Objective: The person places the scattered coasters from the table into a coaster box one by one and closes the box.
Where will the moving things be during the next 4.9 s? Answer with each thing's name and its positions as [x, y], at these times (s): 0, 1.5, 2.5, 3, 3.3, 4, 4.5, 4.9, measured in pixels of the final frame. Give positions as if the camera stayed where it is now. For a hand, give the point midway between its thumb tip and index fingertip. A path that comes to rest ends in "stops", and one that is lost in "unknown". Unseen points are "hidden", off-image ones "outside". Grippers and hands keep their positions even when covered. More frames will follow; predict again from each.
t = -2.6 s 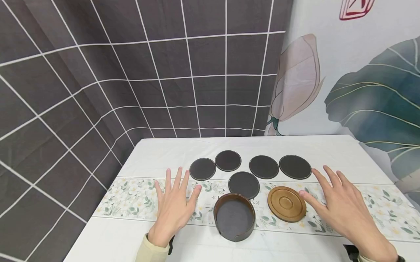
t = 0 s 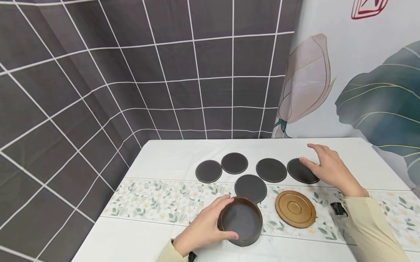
dark round coaster: [303, 171] [303, 171] [302, 170] [302, 171] [302, 171] [301, 167] [298, 161] [295, 157]
right hand: [308, 151] [309, 165] [306, 171] [307, 173] [308, 174] [306, 168] [302, 163] [299, 159]

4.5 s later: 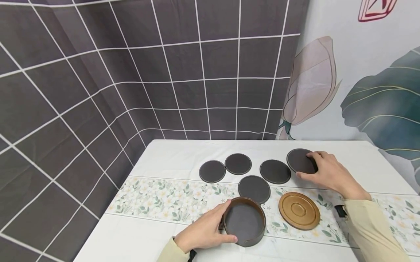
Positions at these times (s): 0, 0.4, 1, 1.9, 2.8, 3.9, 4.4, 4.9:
dark round coaster: [303, 162] [300, 158] [295, 157] [283, 162] [274, 170] [262, 183] [257, 191] [252, 198]
right hand: [306, 165] [303, 161] [299, 160] [286, 165] [276, 173] [266, 188] [260, 195] [254, 202]

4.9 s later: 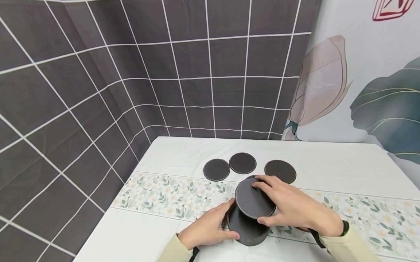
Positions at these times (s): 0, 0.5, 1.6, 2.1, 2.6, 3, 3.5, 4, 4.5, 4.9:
dark round coaster: [256, 198] [252, 208] [249, 215] [248, 216] [248, 217] [248, 217] [248, 218] [247, 221] stops
right hand: [258, 202] [254, 212] [251, 221] [250, 222] stops

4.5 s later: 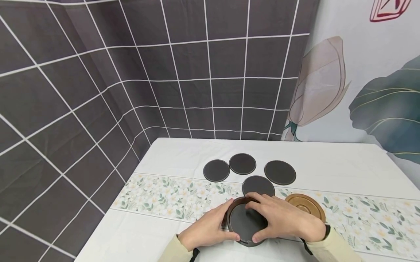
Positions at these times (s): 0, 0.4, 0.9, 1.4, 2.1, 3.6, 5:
right hand: [250, 226] [250, 225] [250, 214] [255, 190] [252, 185] [249, 196] [257, 192]

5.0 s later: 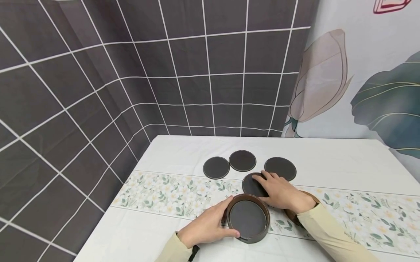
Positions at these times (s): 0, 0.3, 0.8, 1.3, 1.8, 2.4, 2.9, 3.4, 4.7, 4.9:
right hand: [257, 189] [258, 190] [259, 191] [260, 192] [263, 191] [265, 186] [266, 184] [266, 183] [260, 193] [259, 195]

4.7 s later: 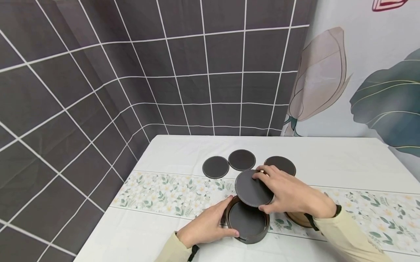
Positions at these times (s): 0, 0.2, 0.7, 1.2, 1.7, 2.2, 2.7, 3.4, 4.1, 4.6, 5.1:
dark round coaster: [255, 188] [254, 191] [251, 195] [249, 202] [248, 205] [247, 209] [247, 212] [247, 214] [248, 215] [247, 218] [247, 218]
right hand: [259, 192] [259, 194] [257, 199] [254, 206] [253, 211] [252, 214] [252, 218] [252, 221] stops

